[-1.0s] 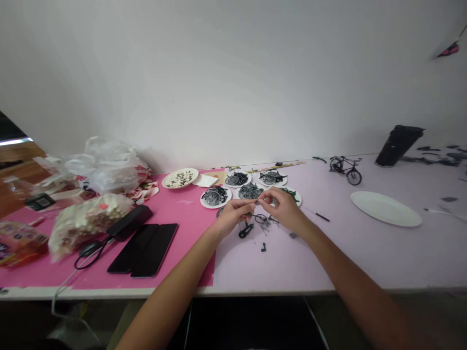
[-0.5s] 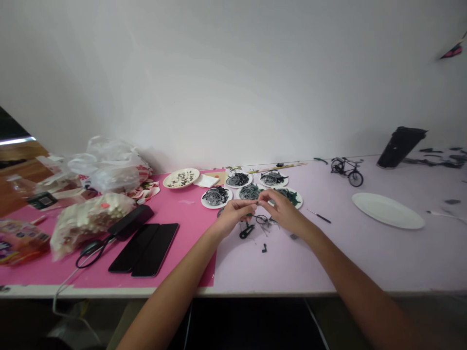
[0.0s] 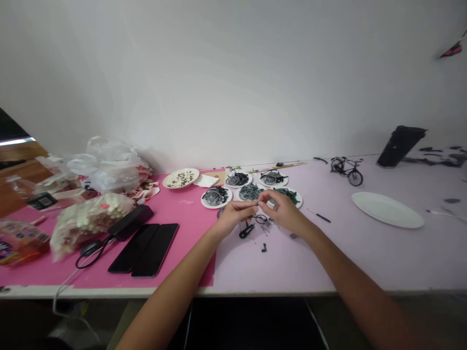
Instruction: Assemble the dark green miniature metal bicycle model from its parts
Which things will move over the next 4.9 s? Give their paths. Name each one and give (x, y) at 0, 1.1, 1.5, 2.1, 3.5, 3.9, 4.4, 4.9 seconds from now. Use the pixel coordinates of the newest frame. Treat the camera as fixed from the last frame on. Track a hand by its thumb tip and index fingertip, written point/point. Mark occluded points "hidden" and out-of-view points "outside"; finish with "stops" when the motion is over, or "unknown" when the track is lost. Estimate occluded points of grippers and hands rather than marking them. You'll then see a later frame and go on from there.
small black-handled screwdriver: (320, 216) (320, 216) (320, 216) hidden (271, 200) stops
left hand: (260, 210)/(261, 205) (260, 209)/(259, 208) (261, 210)/(258, 208) (261, 212)/(257, 210) (254, 201)/(250, 202) stops
right hand: (259, 203)/(260, 206) (257, 204)/(256, 207) (315, 212)/(319, 209) unknown

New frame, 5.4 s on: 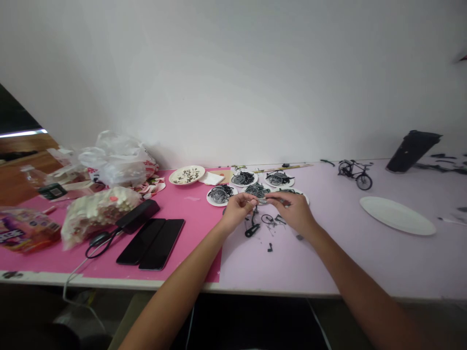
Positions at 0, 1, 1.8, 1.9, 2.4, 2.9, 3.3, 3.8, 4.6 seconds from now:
small black-handled screwdriver: (278, 200) (276, 204) (273, 205) (273, 205) (274, 206) (272, 205) (273, 210) (264, 223) (266, 222)
right hand: (269, 200)/(264, 197) (266, 200)/(268, 210) (264, 203)/(267, 205) (264, 203)/(267, 206) (265, 201)/(270, 210) (265, 202)/(274, 214) (261, 218)/(272, 218) (262, 241)/(266, 232) (264, 232)/(270, 229)

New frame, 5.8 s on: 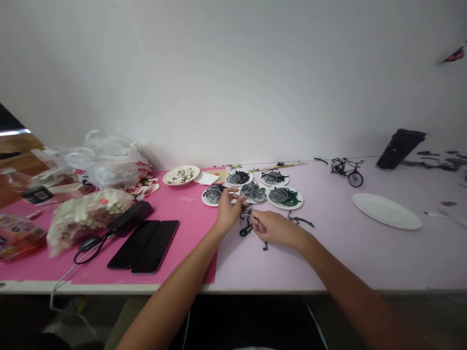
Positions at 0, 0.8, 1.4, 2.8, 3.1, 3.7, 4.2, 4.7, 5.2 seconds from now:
small black-handled screwdriver: (258, 222) (263, 218) (262, 219) (267, 198) (263, 200) (263, 200) (268, 199) stops
short thin metal rod: (237, 195) (239, 197) (239, 196) (247, 198) stops
left hand: (244, 196)/(238, 192) (246, 197)/(239, 192) (246, 198)/(240, 193) (256, 199)/(247, 196) stops
right hand: (260, 232)/(260, 230) (266, 231)/(265, 226) (262, 231)/(266, 228) (270, 208)/(269, 207) (275, 212)/(268, 210) (274, 212)/(267, 210) (271, 209)/(269, 207) stops

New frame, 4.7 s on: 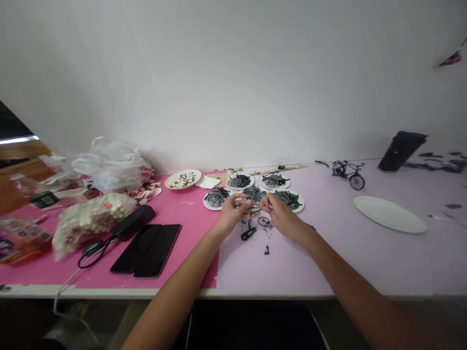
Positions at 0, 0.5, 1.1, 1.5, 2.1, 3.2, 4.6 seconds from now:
short thin metal rod: (245, 200) (246, 201) (247, 202) (246, 201) (248, 201) (258, 208) (253, 204)
left hand: (255, 200)/(246, 198) (255, 201)/(247, 199) (256, 201)/(247, 199) (256, 202)/(247, 199) (261, 205)/(251, 199) (263, 211)/(260, 207) (260, 206)/(255, 206)
right hand: (270, 212)/(268, 210) (270, 215)/(268, 211) (267, 211)/(269, 209) (264, 212)/(269, 210) (265, 209)/(273, 205) (264, 199)/(273, 206) (261, 203)/(262, 205)

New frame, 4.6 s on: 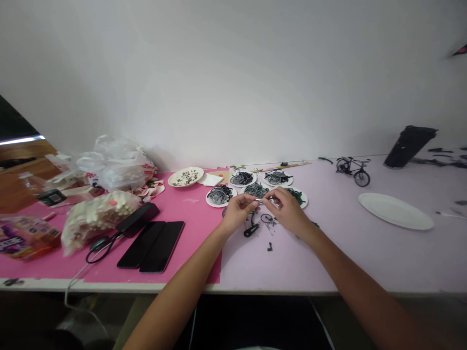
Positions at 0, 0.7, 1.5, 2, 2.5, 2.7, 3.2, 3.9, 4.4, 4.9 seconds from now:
small black-handled screwdriver: (272, 201) (273, 204) (272, 201) (271, 208) (275, 193) (269, 188) (269, 195) (268, 196) (272, 193) (265, 199)
dark green miniature bicycle frame: (252, 217) (252, 217) (252, 217) (252, 217) (252, 217) (252, 217) (249, 216) (248, 210) (249, 203) (244, 195)
short thin metal rod: (256, 201) (257, 203) (256, 201) (254, 200) (235, 198) (237, 198) (238, 216) (240, 245) stops
left hand: (263, 203)/(258, 203) (262, 204)/(258, 204) (262, 204)/(258, 202) (260, 203)/(256, 199) (244, 196)/(242, 202) (247, 202)/(245, 202) (242, 207)/(239, 205) (241, 199)/(239, 195) (246, 190)/(238, 199) (244, 189)/(243, 191)
right hand: (264, 200)/(265, 202) (264, 203)/(268, 206) (266, 200)/(265, 205) (258, 208)/(258, 209) (264, 193)/(265, 195) (259, 191)/(258, 192) (260, 196)/(260, 197) (261, 195)/(259, 196) (265, 192)/(266, 194) (258, 198)/(259, 200)

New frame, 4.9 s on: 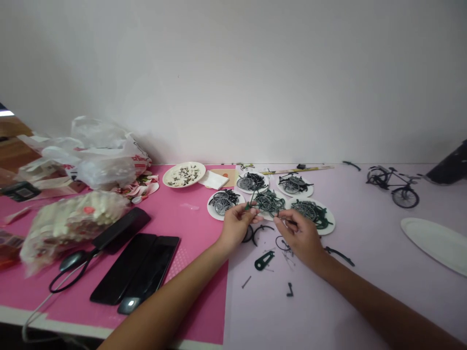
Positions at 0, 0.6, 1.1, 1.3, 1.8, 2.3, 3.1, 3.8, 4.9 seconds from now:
dark green miniature bicycle frame: (255, 209) (257, 209) (258, 212) (258, 212) (259, 214) (261, 216) stops
left hand: (260, 207)/(256, 204) (265, 216)/(264, 210) (267, 218)/(264, 211) (267, 218)/(264, 212) (265, 220)/(266, 212) (265, 221)/(268, 213) (266, 221)/(269, 213) (264, 221)/(269, 215) (262, 223)/(266, 207)
right hand: (276, 219)/(277, 220) (274, 220)/(275, 223) (274, 221)/(274, 222) (273, 222)/(273, 222) (272, 223)/(271, 224) (270, 225)/(267, 225) (271, 224)/(268, 227) (279, 222)/(276, 224) (277, 221)/(276, 226)

